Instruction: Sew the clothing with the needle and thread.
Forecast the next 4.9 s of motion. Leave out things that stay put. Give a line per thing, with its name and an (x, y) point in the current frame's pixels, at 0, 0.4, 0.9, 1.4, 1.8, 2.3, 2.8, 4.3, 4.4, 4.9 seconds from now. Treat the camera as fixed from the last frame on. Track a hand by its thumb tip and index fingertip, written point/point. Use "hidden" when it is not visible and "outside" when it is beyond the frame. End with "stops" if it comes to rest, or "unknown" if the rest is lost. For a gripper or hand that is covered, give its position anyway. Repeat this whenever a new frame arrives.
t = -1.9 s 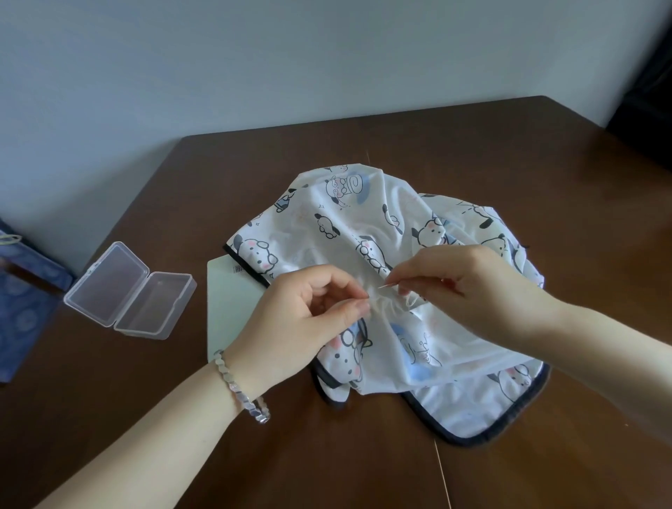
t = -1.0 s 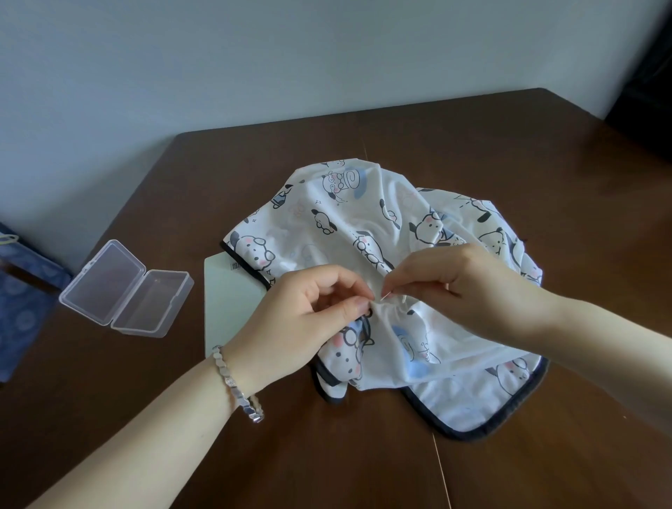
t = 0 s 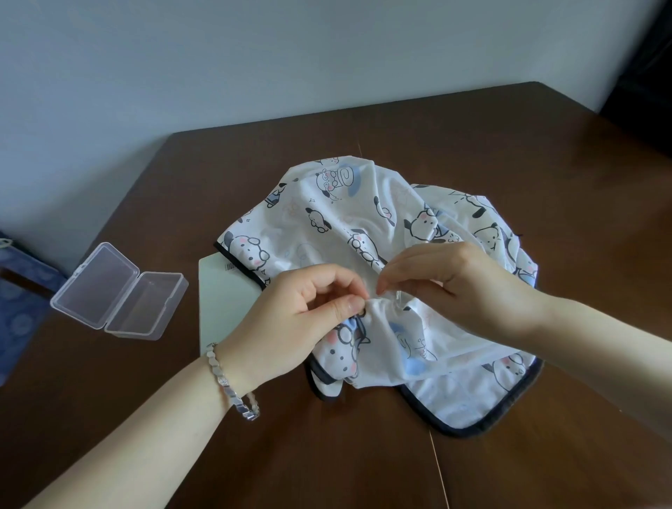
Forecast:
sewing needle with white thread: (378, 295) (377, 297) (375, 305) (383, 297) (377, 293) (376, 286) (381, 268) (388, 276) (417, 269) (453, 259)
left hand: (362, 302)/(373, 303) (362, 301)/(373, 303) (381, 297)/(380, 305) (378, 298)/(374, 296) (384, 298)/(376, 300) (375, 288)/(378, 294) (386, 287)/(386, 300) (345, 286)/(339, 296) (343, 283)/(336, 293) (333, 279)/(327, 290)
right hand: (389, 275)/(369, 285) (387, 280)/(368, 287) (381, 293)/(363, 298) (380, 293)/(385, 276) (377, 302)/(372, 298) (376, 294)/(369, 289) (388, 258)/(380, 264) (388, 269)/(397, 280) (415, 260)/(423, 274) (461, 259)/(466, 279)

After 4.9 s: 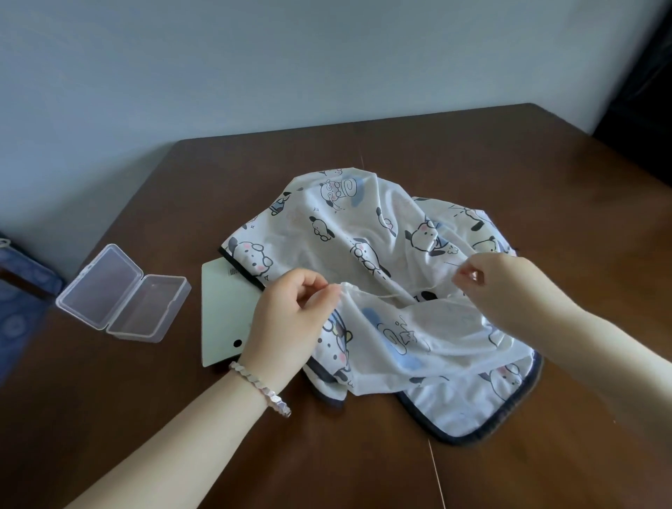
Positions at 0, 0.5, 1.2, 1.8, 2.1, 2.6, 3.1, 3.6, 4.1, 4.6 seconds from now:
sewing needle with white thread: (454, 269) (361, 321) (361, 317) (367, 306) (386, 297) (412, 266) (426, 231) (415, 245) (393, 278) (406, 267)
left hand: (338, 285)/(332, 295) (342, 301)/(346, 301) (350, 305)/(355, 305) (370, 308)/(378, 307) (373, 318)/(392, 316) (380, 316)/(385, 321) (360, 294)/(366, 300) (358, 291)/(363, 298) (356, 298)/(362, 306) (369, 300)/(371, 296)
right hand: (461, 269)/(465, 289) (372, 324)/(354, 325) (363, 320)/(360, 337) (370, 321)/(364, 321) (376, 319)/(374, 299) (416, 259)/(412, 257) (439, 229)/(427, 225) (419, 237)/(405, 251) (391, 269)/(394, 284) (415, 254)/(400, 269)

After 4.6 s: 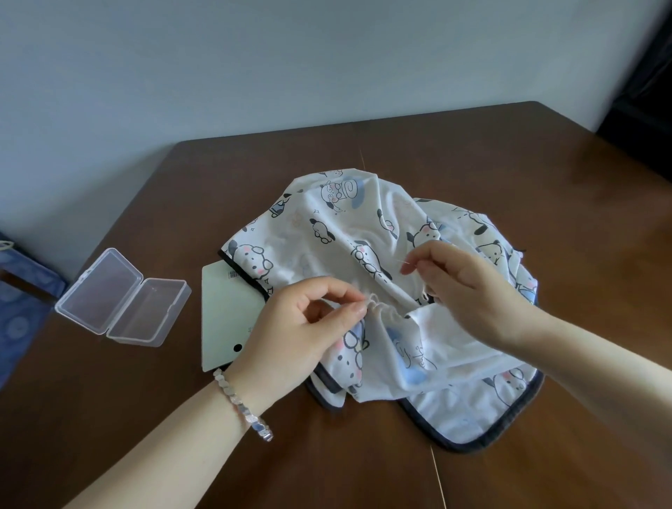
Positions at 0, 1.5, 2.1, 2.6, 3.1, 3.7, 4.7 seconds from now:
sewing needle with white thread: (407, 272) (376, 315) (375, 304) (375, 302) (379, 296) (391, 262) (387, 292)
left hand: (369, 307)/(372, 303) (372, 318)/(380, 317) (377, 323)/(383, 315) (375, 304)/(378, 306) (382, 305)/(383, 314) (359, 284)/(358, 294) (346, 291)/(344, 300)
right hand: (416, 259)/(401, 274) (390, 305)/(370, 313) (375, 306)/(370, 305) (379, 307)/(369, 304) (377, 295)/(375, 301) (402, 254)/(386, 264) (384, 283)/(392, 299)

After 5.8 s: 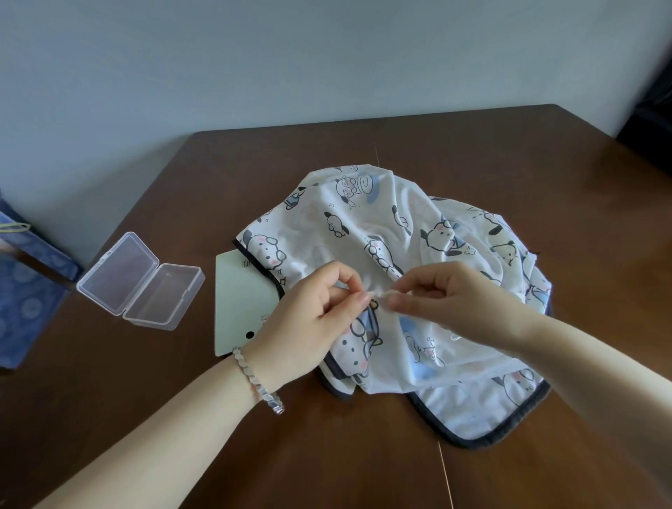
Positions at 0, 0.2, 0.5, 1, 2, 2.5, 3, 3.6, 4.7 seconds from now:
sewing needle with white thread: (383, 297) (400, 300) (411, 287) (383, 316) (376, 311) (380, 308) (386, 321) (402, 298) (441, 241)
left hand: (368, 293)/(364, 299) (368, 302)/(368, 309) (367, 294)/(369, 302) (362, 296)/(368, 301) (368, 301)/(372, 303) (374, 308)/(386, 308) (385, 317)/(399, 311) (391, 320)/(409, 319) (374, 306)/(384, 313)
right hand: (381, 300)/(384, 306) (395, 311)/(401, 312) (410, 283)/(407, 299) (392, 316)/(373, 324) (383, 317)/(369, 341) (380, 307)/(364, 331) (373, 338)/(367, 346) (391, 319)/(388, 306) (438, 233)/(434, 237)

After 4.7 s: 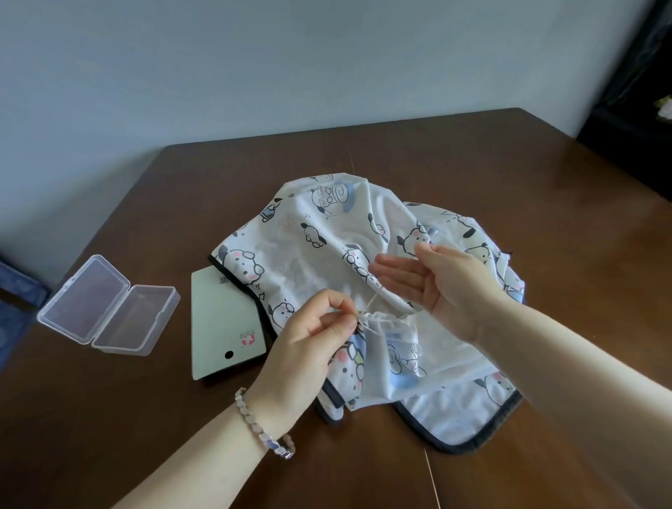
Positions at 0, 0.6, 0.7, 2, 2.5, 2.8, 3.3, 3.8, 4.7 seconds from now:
sewing needle with white thread: (416, 248) (444, 223) (417, 237) (369, 306) (389, 302) (384, 285) (367, 294) (364, 302) (359, 303)
left hand: (353, 317)/(362, 325) (341, 305)/(348, 313) (344, 306)/(350, 315) (351, 307)/(357, 310) (336, 308)/(342, 317) (344, 310)/(350, 317) (348, 316)/(354, 315) (351, 316)/(355, 317) (339, 316)/(350, 317)
right hand: (413, 240)/(409, 245) (452, 213)/(444, 216) (422, 229)/(413, 236) (360, 309)/(372, 324) (384, 314)/(390, 325) (381, 288)/(388, 306) (377, 285)/(361, 292) (371, 288)/(358, 294) (368, 288)/(354, 294)

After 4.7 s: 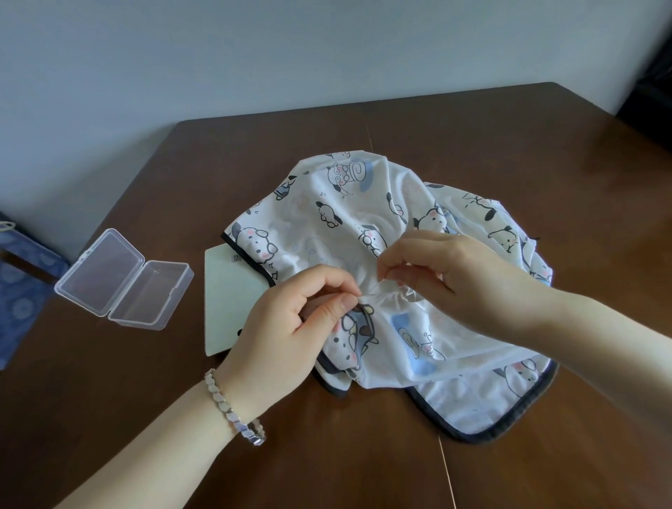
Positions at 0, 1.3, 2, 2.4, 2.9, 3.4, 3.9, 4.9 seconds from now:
sewing needle with white thread: (377, 284) (376, 305) (380, 304) (396, 267) (441, 217) (468, 222) (377, 280) (402, 262)
left hand: (356, 298)/(368, 298) (385, 315)/(374, 313) (385, 303)/(384, 306) (390, 292)/(384, 298) (367, 288)/(360, 295) (349, 284)/(346, 293) (361, 288)/(356, 297) (359, 285)/(353, 293)
right hand: (387, 270)/(371, 275) (373, 306)/(370, 304) (375, 317)/(380, 304) (396, 270)/(405, 271) (439, 219)/(450, 222) (471, 217)/(467, 222) (373, 275)/(383, 289) (404, 259)/(403, 260)

